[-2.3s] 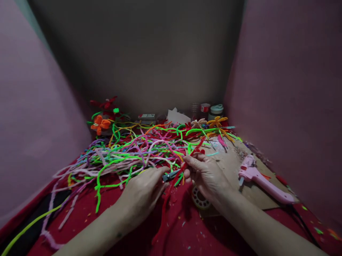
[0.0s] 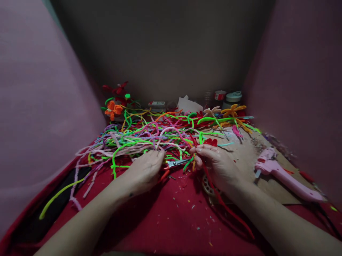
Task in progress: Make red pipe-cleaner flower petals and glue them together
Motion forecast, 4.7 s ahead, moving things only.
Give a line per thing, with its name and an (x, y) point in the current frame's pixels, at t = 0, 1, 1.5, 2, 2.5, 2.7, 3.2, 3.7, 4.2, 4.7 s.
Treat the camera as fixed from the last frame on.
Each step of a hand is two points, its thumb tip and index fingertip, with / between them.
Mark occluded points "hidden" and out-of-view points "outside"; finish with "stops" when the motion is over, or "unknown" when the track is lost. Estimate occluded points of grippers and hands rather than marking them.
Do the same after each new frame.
scissors with red and yellow handles: (168, 166) (170, 159) (172, 160) (173, 164) (175, 166) (176, 169) (178, 169) (162, 151) (160, 150) (163, 151)
red pipe cleaner: (216, 196) (221, 203) (223, 204) (223, 205) (224, 205) (225, 207) (224, 210) (219, 209) (219, 208) (209, 209)
left hand: (162, 166)/(165, 163) (158, 163)/(166, 153) (159, 164)/(167, 152) (160, 171)/(167, 159) (165, 173)/(170, 168) (167, 179)/(173, 172) (170, 179)/(174, 174) (177, 159)/(177, 152) (175, 160)/(174, 146) (178, 161)/(177, 148)
right hand: (196, 150)/(192, 152) (193, 156)/(193, 164) (190, 157)/(191, 160) (191, 158)/(192, 165) (190, 161)/(194, 170) (191, 160)/(194, 169) (192, 163)/(194, 171) (180, 168)/(180, 177) (178, 169)/(175, 179) (177, 173)/(178, 180)

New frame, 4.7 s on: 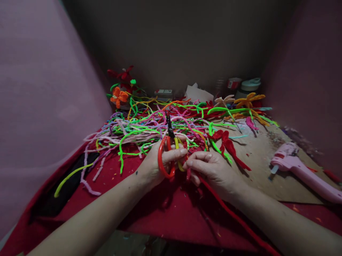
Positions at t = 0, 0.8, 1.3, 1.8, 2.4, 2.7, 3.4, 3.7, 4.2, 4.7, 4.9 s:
scissors with red and yellow handles: (171, 140) (171, 141) (170, 139) (173, 143) (182, 151) (181, 151) (175, 146) (163, 137) (170, 138) (178, 142) (179, 143)
red pipe cleaner: (220, 202) (206, 196) (205, 194) (208, 187) (212, 190) (212, 191) (215, 189) (213, 199) (197, 199) (189, 184) (185, 185)
left hand: (188, 151)/(186, 137) (188, 153)/(185, 139) (184, 154)/(185, 138) (178, 153)/(182, 140) (170, 156)/(176, 143) (170, 156)/(175, 142) (180, 159)/(181, 147) (183, 145)/(178, 133) (185, 152)/(184, 138) (195, 160)/(191, 146) (195, 162)/(192, 151)
right hand: (186, 163)/(186, 170) (186, 162)/(190, 173) (187, 161)/(186, 171) (194, 150)/(191, 156) (201, 145)/(198, 152) (201, 146)/(198, 151) (197, 150)/(194, 151) (186, 165)/(185, 166) (183, 165)/(186, 174) (193, 150)/(194, 151) (193, 151)/(193, 151)

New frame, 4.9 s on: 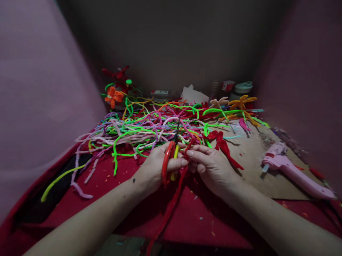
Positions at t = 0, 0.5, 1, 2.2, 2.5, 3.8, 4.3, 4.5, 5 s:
scissors with red and yellow handles: (175, 144) (173, 142) (176, 146) (181, 155) (181, 155) (178, 158) (177, 153) stops
red pipe cleaner: (180, 185) (171, 182) (191, 148) (197, 143) (197, 144) (188, 155) (185, 186) (180, 191) (175, 187)
left hand: (190, 162)/(188, 151) (183, 157)/(180, 151) (169, 157)/(176, 140) (167, 163)/(175, 147) (166, 164)/(174, 150) (169, 169)/(174, 158) (193, 169)/(190, 166) (193, 170)/(190, 166) (192, 167)/(189, 161)
right hand: (188, 151)/(188, 151) (195, 144)/(196, 146) (210, 130)/(208, 133) (203, 139)/(203, 143) (202, 139)/(203, 143) (197, 143)/(198, 146) (195, 146)/(195, 147) (190, 149)/(192, 150) (195, 145)/(198, 147)

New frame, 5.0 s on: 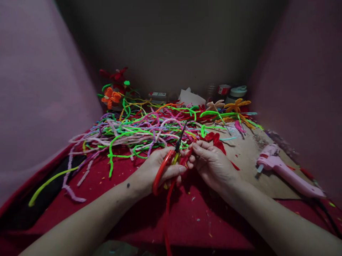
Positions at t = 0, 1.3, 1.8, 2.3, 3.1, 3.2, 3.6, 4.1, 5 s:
scissors with red and yellow handles: (176, 152) (165, 162) (168, 162) (158, 162) (142, 162) stops
red pipe cleaner: (172, 188) (182, 158) (207, 136) (219, 168) (185, 150) (186, 149) (189, 142) (184, 139) (178, 145)
left hand: (189, 167)/(186, 162) (182, 168)/(183, 158) (181, 170)/(183, 160) unknown
right hand: (192, 146)/(195, 148) (192, 145)/(191, 145) (198, 140)/(201, 143) (202, 137)/(201, 138) (192, 148)/(186, 147) (189, 148)/(186, 150) (188, 156)/(188, 163) (187, 165)/(184, 167) (186, 166)/(193, 160)

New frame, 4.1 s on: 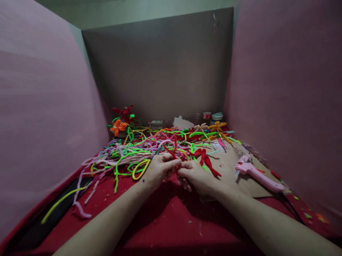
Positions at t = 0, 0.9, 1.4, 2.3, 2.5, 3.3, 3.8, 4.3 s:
red pipe cleaner: (175, 153) (170, 157) (170, 157) (171, 160) (172, 159) (171, 164) (174, 168) (170, 168)
left hand: (181, 160)/(180, 165) (178, 157)/(176, 162) (178, 157)/(170, 164) (177, 158)/(170, 165) (178, 158)/(169, 165) (172, 168)/(174, 170) (176, 171)/(168, 176) (174, 169)/(176, 169)
right hand: (179, 175)/(177, 176) (176, 171)/(182, 169) (174, 173)/(179, 174) (175, 170)/(176, 172) (176, 168)/(177, 169) (177, 171)/(178, 173) (179, 173)/(176, 178) (177, 169)/(177, 174)

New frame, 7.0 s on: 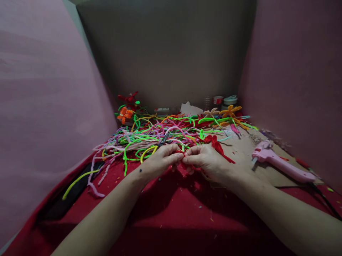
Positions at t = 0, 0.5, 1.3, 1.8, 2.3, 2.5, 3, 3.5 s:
left hand: (184, 155)/(181, 160) (183, 153)/(181, 162) (187, 155)/(181, 156) (186, 159)/(180, 163) (188, 161)/(182, 164) (187, 158)/(180, 160) (183, 156)/(181, 159) (183, 157)/(182, 158)
right hand: (184, 162)/(187, 165) (184, 162)/(188, 166) (185, 155)/(192, 158) (187, 158)/(192, 159) (186, 158)/(190, 159) (185, 156)/(190, 159) (186, 156)/(187, 159) (186, 156)/(186, 158)

